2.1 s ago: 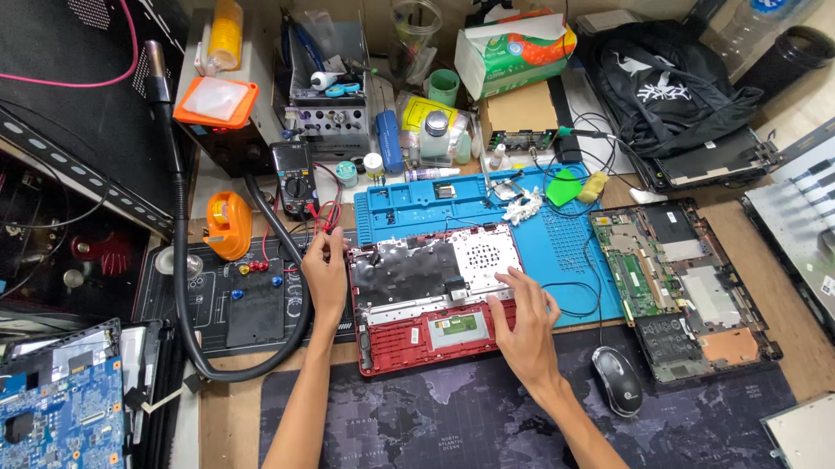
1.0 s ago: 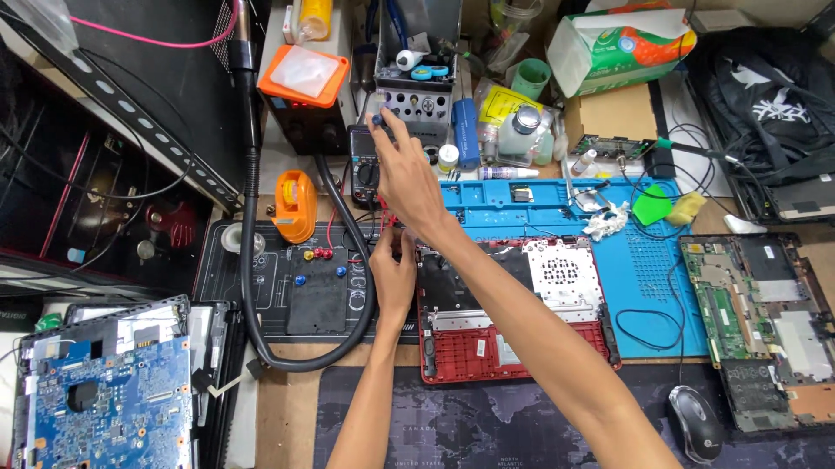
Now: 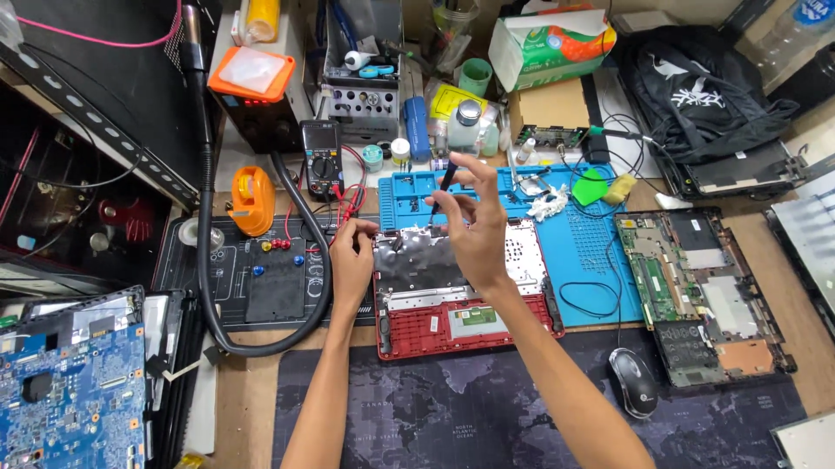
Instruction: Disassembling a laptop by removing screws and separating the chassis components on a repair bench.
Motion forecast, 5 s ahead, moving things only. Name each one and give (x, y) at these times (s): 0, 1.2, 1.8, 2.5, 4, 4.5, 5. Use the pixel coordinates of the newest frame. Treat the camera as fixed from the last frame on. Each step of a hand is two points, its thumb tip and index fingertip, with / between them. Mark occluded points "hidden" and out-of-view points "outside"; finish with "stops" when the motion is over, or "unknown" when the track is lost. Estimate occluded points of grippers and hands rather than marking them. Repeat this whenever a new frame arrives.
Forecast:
black precision screwdriver with blue cap: (442, 189) (395, 196) (388, 195) (388, 186) (388, 191) stops
left hand: (362, 235)/(377, 231) (374, 240)/(383, 226) (387, 243)/(387, 238) stops
right hand: (438, 194)/(453, 155) (393, 195)/(399, 166) (373, 191)/(386, 172) (381, 180)/(381, 164) (378, 177)/(381, 164) (372, 182)/(382, 170) (372, 184)/(381, 170)

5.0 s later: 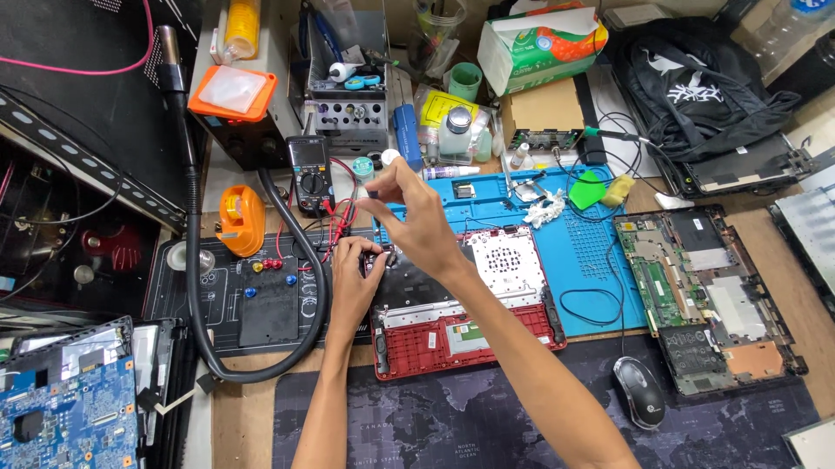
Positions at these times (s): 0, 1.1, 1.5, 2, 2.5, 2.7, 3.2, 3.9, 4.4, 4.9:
black precision screwdriver with blue cap: (377, 211) (379, 210) (375, 210) (375, 218) (380, 216) (384, 218) (534, 223) (553, 250) stops
left hand: (385, 256)/(379, 255) (387, 257)/(381, 253) (387, 257)/(381, 255) (386, 257)/(380, 252) (387, 258)/(381, 253) (386, 257)/(382, 253) (382, 252)/(381, 252) (369, 252)/(370, 248) stops
right hand: (360, 202)/(368, 188) (370, 205)/(369, 187) (372, 202)/(395, 124) (357, 216)/(372, 198) (369, 215)/(372, 188) (383, 220)/(382, 190) (531, 223)/(554, 209) (555, 242)/(556, 230) stops

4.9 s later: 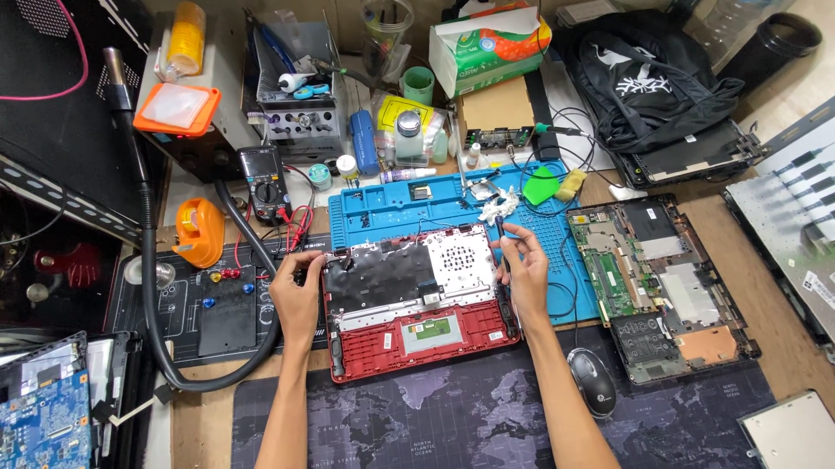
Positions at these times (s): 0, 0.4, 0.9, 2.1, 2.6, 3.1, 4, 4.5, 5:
left hand: (320, 255)/(321, 254) (320, 257)/(322, 254) (308, 266)/(316, 265) (299, 263)/(308, 256) (315, 258)/(323, 249) (421, 209)/(435, 205) (421, 209)/(432, 212) (432, 209)/(430, 210) (428, 208)/(428, 208)

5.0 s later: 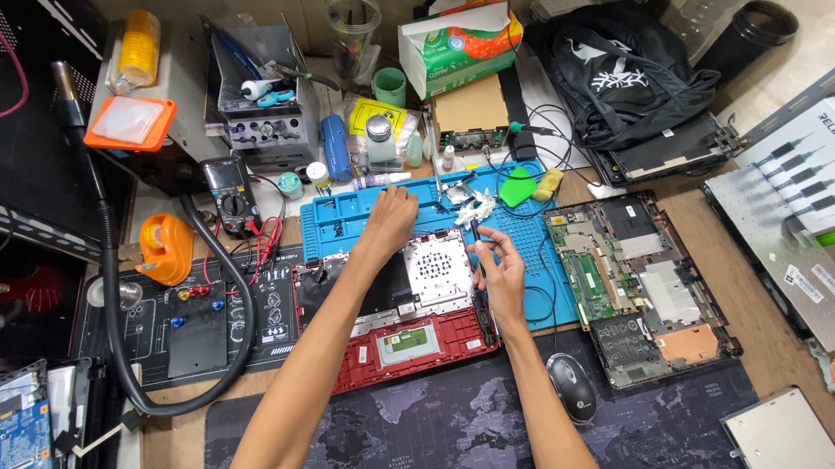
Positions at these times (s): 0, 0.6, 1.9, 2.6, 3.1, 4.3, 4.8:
black precision screwdriver with blue cap: (478, 248) (477, 248) (480, 250) (481, 251) (482, 251) (374, 226) (449, 204)
left hand: (409, 213)/(409, 213) (407, 211)/(409, 209) (402, 213)/(411, 210) (361, 234)/(374, 227) (343, 255)/(352, 247) (294, 293)/(296, 270) (309, 292)/(305, 272)
right hand: (479, 244)/(479, 231) (479, 244)/(481, 231) (481, 244)/(482, 231) (481, 246)/(482, 233) (484, 245)/(483, 233) (375, 222)/(404, 192) (456, 197)/(476, 173)

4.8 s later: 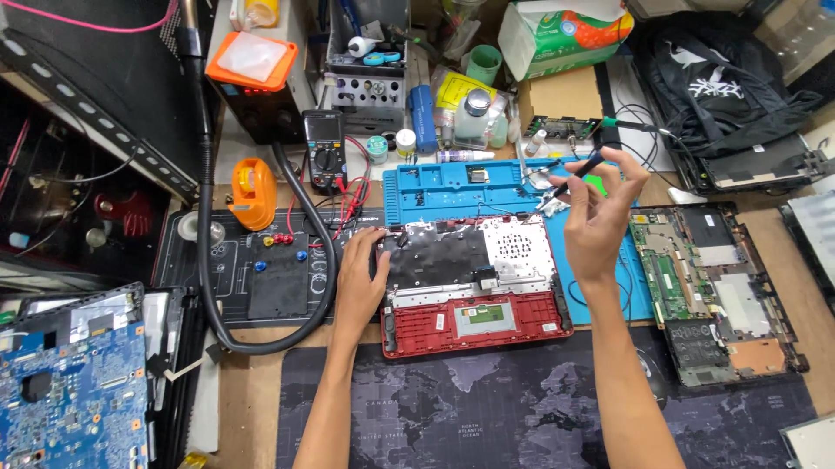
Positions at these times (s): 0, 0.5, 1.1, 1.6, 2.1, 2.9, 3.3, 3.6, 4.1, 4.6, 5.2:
black precision screwdriver with blue cap: (569, 181) (580, 177) (566, 179) (574, 184) (577, 176) (572, 174) (572, 181) (571, 182) (576, 174) (576, 173) (646, 165)
left hand: (387, 255)/(386, 234) (389, 255)/(388, 235) (388, 244)/(388, 227) (522, 225)/(521, 217) (524, 229)/(521, 222) stops
right hand: (577, 175)/(607, 154) (582, 175)/(607, 155) (562, 179)/(586, 159) (573, 170)/(599, 167) (573, 167)/(593, 156) (568, 171)/(592, 161) (574, 171)/(595, 162) (569, 173)/(592, 164) (575, 170)/(588, 155) (573, 173)/(590, 152) (640, 164)/(698, 143)

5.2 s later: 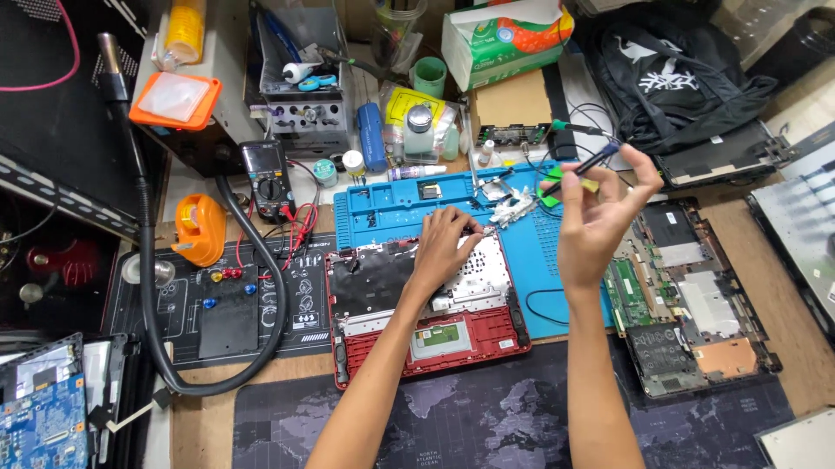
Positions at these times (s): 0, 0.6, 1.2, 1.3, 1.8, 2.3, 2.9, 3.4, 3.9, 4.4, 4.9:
black precision screwdriver with blue cap: (574, 175) (544, 228) stops
left hand: (481, 237)/(477, 236) (480, 235)/(474, 238) (442, 207)/(442, 202) (440, 207)/(445, 198) (447, 213)/(448, 213) (436, 210)/(450, 210) (430, 214)/(445, 214) (438, 205)/(447, 215) stops
right hand: (569, 174)/(621, 149) (546, 224)/(568, 215) (544, 225)/(564, 214) (545, 224)/(567, 213) stops

